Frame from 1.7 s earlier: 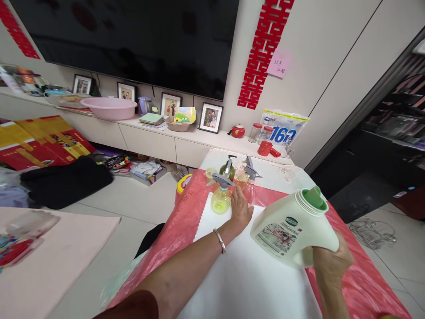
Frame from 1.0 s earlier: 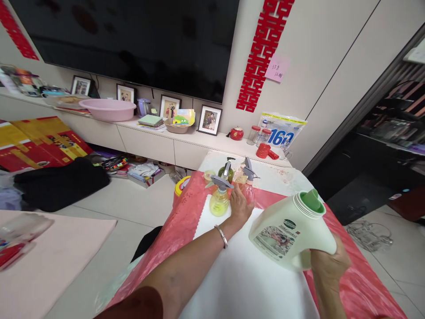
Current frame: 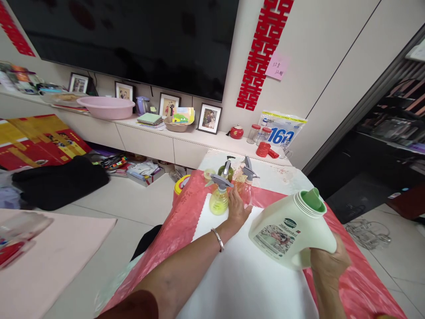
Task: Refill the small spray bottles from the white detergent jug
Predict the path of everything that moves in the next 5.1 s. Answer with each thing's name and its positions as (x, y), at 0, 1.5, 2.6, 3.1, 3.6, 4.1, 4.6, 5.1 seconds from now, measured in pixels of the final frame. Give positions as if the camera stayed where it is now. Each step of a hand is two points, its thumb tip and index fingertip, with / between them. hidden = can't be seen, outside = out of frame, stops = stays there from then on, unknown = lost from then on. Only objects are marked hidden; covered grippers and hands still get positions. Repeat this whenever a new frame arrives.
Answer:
yellow spray bottle: (218, 202) (199, 227) (222, 202) stops
grey spray head with pale green trigger: (221, 182) (154, 254) (221, 181) stops
left hand: (249, 207)/(237, 186) (198, 261)/(203, 241) (219, 204)/(231, 206) (222, 211)/(238, 212) (220, 254)/(233, 251) (220, 262)/(231, 253) (218, 253)/(225, 241) (207, 239)/(207, 262)

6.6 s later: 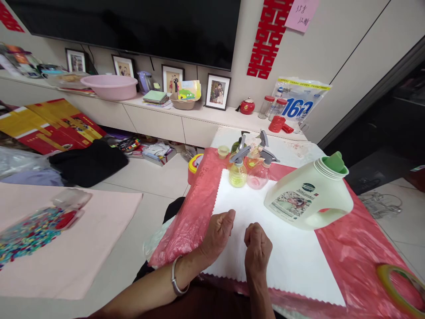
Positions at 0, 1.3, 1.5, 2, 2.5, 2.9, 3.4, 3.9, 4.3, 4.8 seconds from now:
yellow spray bottle: (238, 175) (238, 175) (238, 175) (238, 174) (239, 212) (239, 212) (239, 212) (238, 210) (240, 210) hidden
grey spray head with pale green trigger: (240, 155) (240, 155) (240, 155) (241, 158) (249, 194) (253, 195) (252, 188) (250, 187) (249, 188) (247, 192)
left hand: (233, 209)/(227, 232) (231, 194)/(228, 197) (240, 188)/(225, 168) (245, 184)/(235, 170) (253, 220)/(242, 201) (252, 222)/(241, 199) (252, 223)/(242, 201) (253, 217)/(247, 210) (254, 217)/(248, 207) unknown
right hand: (256, 223)/(249, 243) (259, 223)/(253, 244) (264, 222)/(259, 245) (273, 225)/(269, 248) (250, 209)/(254, 202) (242, 202)/(253, 199) (245, 202)/(250, 196) (242, 199)/(253, 189) (241, 201)/(249, 192) (243, 203)/(246, 193)

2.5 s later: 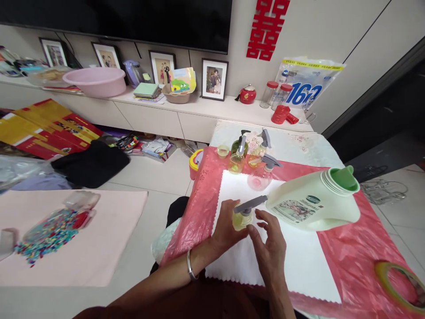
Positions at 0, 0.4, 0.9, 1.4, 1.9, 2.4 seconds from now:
left hand: (254, 227)/(243, 207) (253, 228)/(242, 205) (253, 228)/(243, 206) (255, 224)/(249, 216) (256, 224)/(250, 214) unknown
right hand: (252, 224)/(256, 213) (243, 214)/(254, 208) (247, 213)/(252, 206) (243, 210)/(254, 198) (242, 213)/(250, 202) (244, 214)/(247, 203)

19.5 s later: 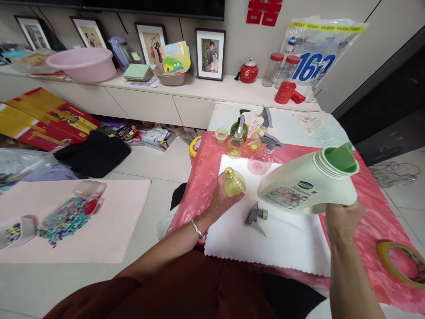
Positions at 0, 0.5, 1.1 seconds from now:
right hand: (326, 191)/(329, 190) (296, 223)/(297, 215) (269, 219)/(264, 210)

